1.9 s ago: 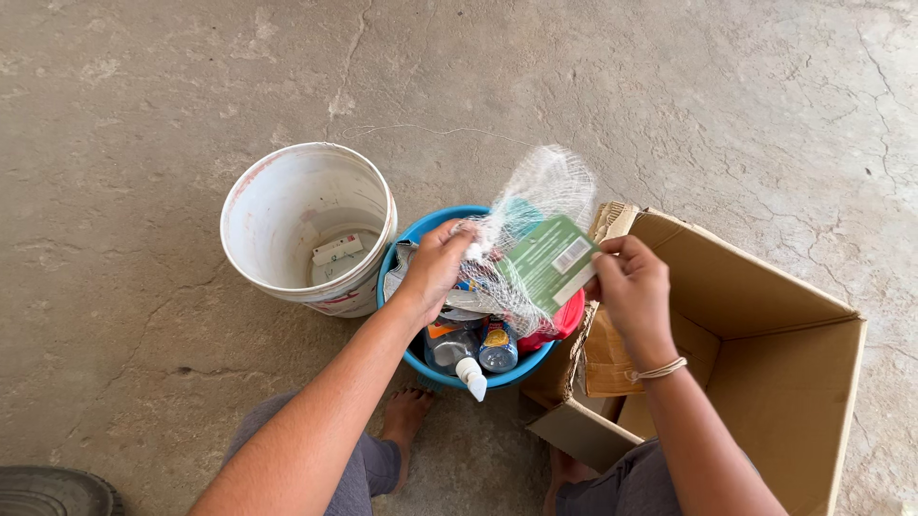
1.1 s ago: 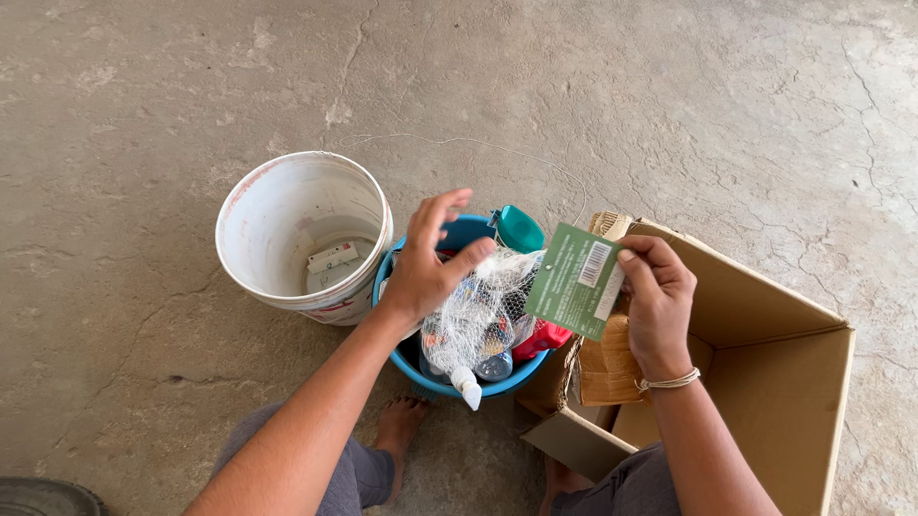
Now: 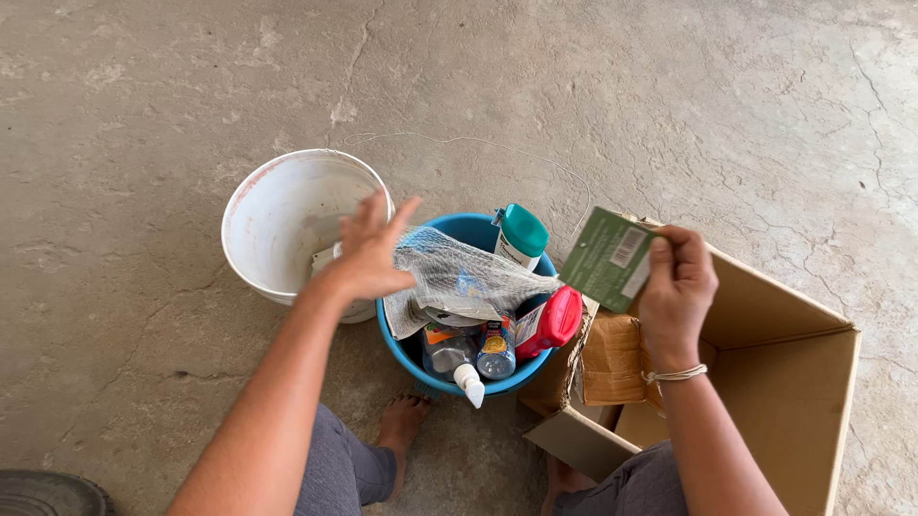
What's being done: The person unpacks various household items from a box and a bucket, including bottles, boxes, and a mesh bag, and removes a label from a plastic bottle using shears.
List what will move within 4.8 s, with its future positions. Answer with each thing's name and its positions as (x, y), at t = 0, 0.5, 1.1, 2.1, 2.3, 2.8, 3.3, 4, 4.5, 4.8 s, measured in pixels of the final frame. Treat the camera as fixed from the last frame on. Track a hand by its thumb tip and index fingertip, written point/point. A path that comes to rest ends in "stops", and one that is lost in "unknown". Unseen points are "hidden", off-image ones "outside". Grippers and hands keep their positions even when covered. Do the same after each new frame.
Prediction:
white mesh bag: (456, 272) (440, 339) (410, 335) (411, 315) (417, 310) (445, 310) (361, 299) (454, 325) (461, 330) (499, 282)
green product tag: (610, 259) (583, 274) (592, 262) (527, 343) (533, 372) (513, 419) (541, 378) (516, 286) (531, 271) (514, 275)
left hand: (408, 285)/(413, 198) (515, 307)/(512, 266) (505, 257)/(506, 256) (472, 193)/(451, 233) (463, 194)/(446, 233) (480, 209)/(468, 246) (351, 157)/(361, 203) (478, 176)/(518, 188) (487, 244)/(515, 244) (501, 262)/(503, 219)
right hand: (658, 240)/(653, 239) (634, 239)/(629, 237) (635, 247)/(634, 231) (507, 293)/(496, 320) (518, 307)/(538, 350) (511, 360)/(547, 386) (557, 329)/(558, 339) (545, 282)/(550, 273) (564, 272)/(564, 271) (554, 283)/(536, 274)

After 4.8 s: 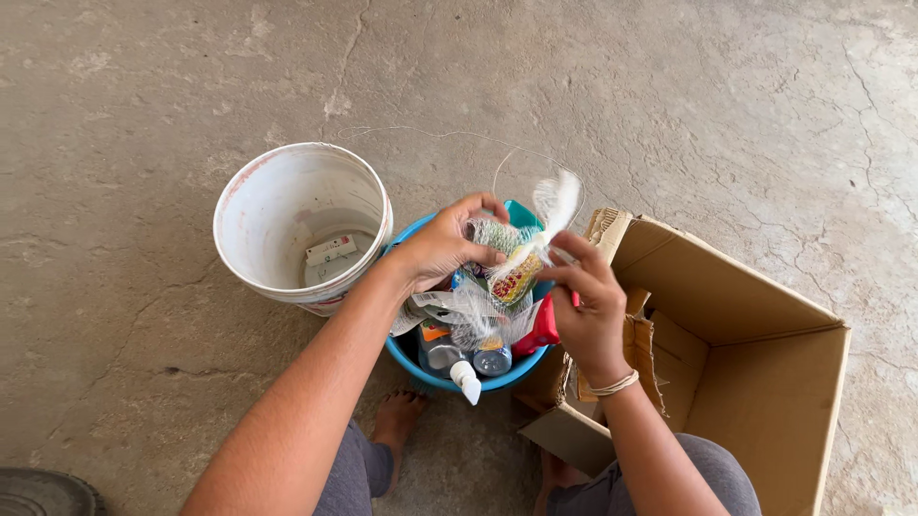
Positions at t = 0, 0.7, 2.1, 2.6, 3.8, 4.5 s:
white mesh bag: (502, 280) (347, 244) stops
green product tag: (516, 272) (353, 241) stops
green and silver refill pouch: (446, 302) (446, 302) (509, 259) (467, 253) (488, 239) hidden
left hand: (502, 259)/(505, 215) (317, 226)/(247, 199) (479, 230)/(473, 205) (427, 204)/(428, 192) (479, 241)/(470, 205) (389, 232)/(347, 185)
right hand: (556, 281)/(538, 272) (548, 282)/(534, 278) (515, 304)/(539, 245) (509, 327)/(517, 271) (555, 267)/(589, 225) (561, 258)/(559, 247)

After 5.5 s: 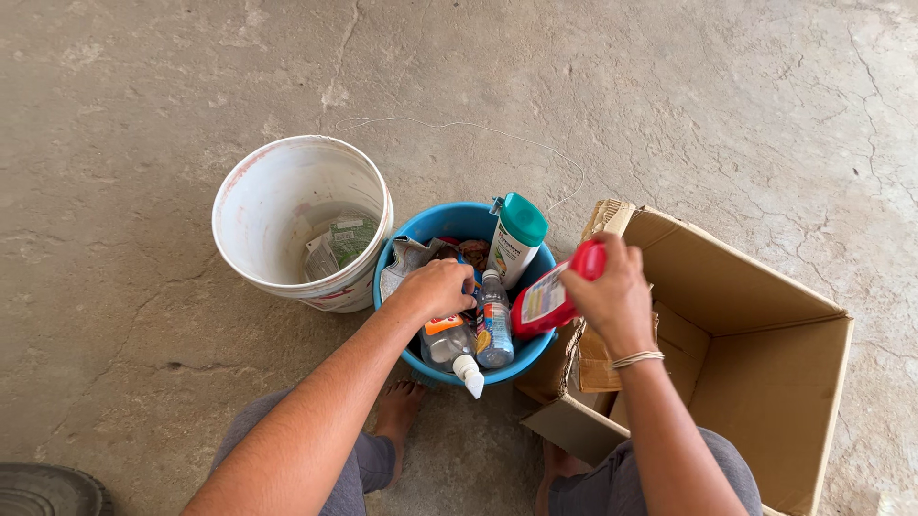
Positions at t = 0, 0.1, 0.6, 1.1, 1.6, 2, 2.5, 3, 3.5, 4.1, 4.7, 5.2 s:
red cleaner bottle with white cap: (554, 292) (574, 278) (508, 209) (512, 283) (537, 287) (522, 274) (522, 290) (688, 254) (699, 320) (729, 313) (720, 324) (730, 321)
left hand: (473, 307)/(466, 293) (471, 300)/(463, 288) (485, 214)/(492, 212) (521, 258)/(515, 246) (525, 252)/(516, 249) (534, 286)/(510, 237) (530, 291)/(539, 243) (547, 278)/(541, 251) (561, 285)/(558, 263) (573, 292)/(572, 273) (568, 288)/(568, 273) (562, 292)/(563, 276)
right hand: (567, 277)/(599, 243) (600, 257)/(634, 224) (586, 265)/(604, 222) (550, 262)/(563, 246) (558, 256)/(546, 233) (547, 259)/(542, 243) (555, 264)/(575, 216) (726, 215)/(768, 210) (721, 302)/(765, 298) (757, 304)/(775, 296) (757, 311)/(784, 311) (775, 318)/(814, 308)

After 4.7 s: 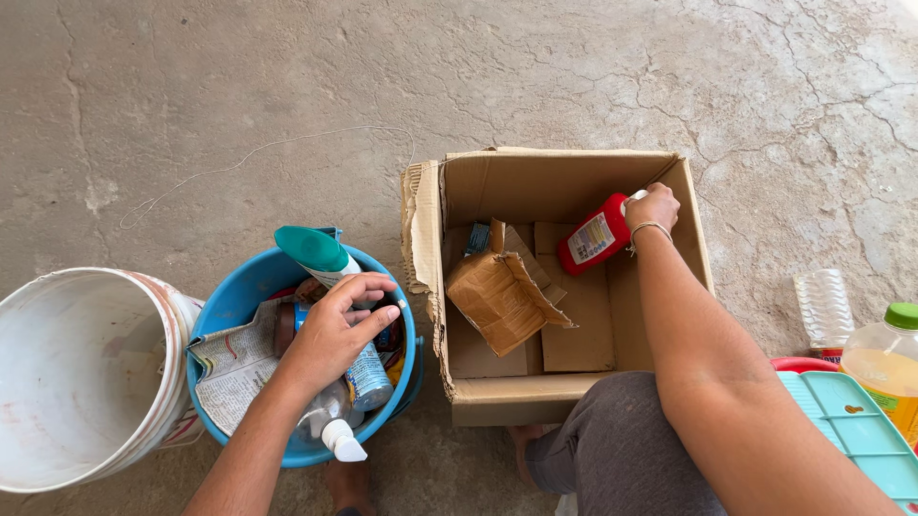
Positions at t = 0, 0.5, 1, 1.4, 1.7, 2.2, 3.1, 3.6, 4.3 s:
clear Minute Maid bottle: (367, 376) (367, 376) (367, 376) (367, 376) (338, 352) (219, 331) (222, 301) (255, 269) (215, 285)
left hand: (397, 310)/(397, 289) (394, 315)/(394, 294) (330, 301)/(325, 282) (285, 311)/(275, 295) (284, 321)/(275, 306) (200, 302)/(283, 287) (210, 270)/(306, 250) (268, 272)/(279, 245) (256, 259)/(261, 245)
right hand: (626, 202)/(649, 190) (641, 203)/(669, 177) (488, 180)/(493, 162) (355, 309)/(362, 303) (348, 375)/(367, 319) (321, 320)/(302, 316) (299, 329)/(295, 281) (322, 297)/(326, 246) (309, 347)/(295, 332)

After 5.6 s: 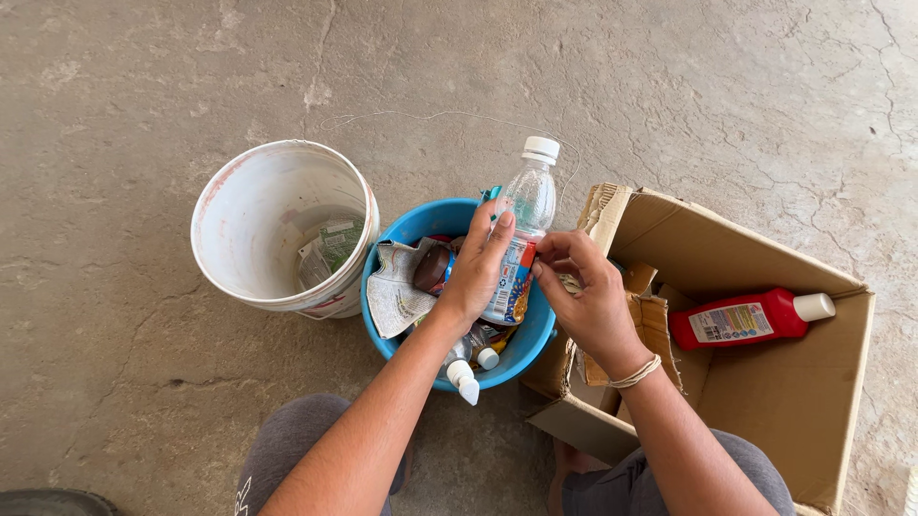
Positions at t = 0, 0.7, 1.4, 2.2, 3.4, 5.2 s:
clear Minute Maid bottle: (518, 236) (493, 232) (484, 227) (480, 220) (487, 209) (490, 211)
left hand: (506, 215)/(523, 204) (477, 204)/(492, 215) (464, 203)/(484, 217) (457, 192)/(486, 206) (476, 192)/(486, 198) (491, 195)/(513, 214)
right hand: (533, 270)/(538, 249) (513, 313)/(507, 294) (509, 308)/(501, 285) (507, 301)/(505, 286) (572, 257)/(570, 252) outside

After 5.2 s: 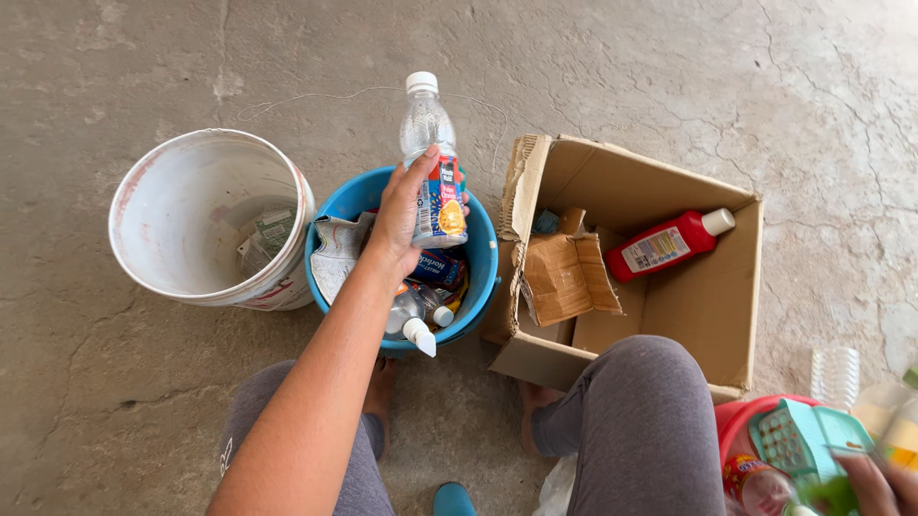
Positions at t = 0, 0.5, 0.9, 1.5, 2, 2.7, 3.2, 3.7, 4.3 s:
clear Minute Maid bottle: (433, 163) (390, 143) (368, 144) (363, 123) (342, 125) (346, 125) (372, 137) (407, 149) (433, 159)
green-handled shears: (836, 484) (460, 246) (449, 222) (482, 230) (501, 253) (497, 256) (497, 224) (510, 192) (490, 175)
left hand: (431, 146)/(457, 166) (341, 132)/(417, 133) (323, 134)/(395, 128) (346, 115)/(386, 125) (340, 115)/(355, 119) (350, 119)/(358, 127) (372, 126)/(388, 136) (370, 136)/(442, 144) (399, 146)/(461, 157)
right hand: (848, 432)/(814, 432) (453, 219)/(482, 233) (457, 258)/(471, 225) (515, 247)/(484, 273) (527, 276)/(516, 294) (521, 281)/(513, 291) (491, 258)/(489, 253) (494, 240)/(529, 198) (480, 239)/(494, 173)

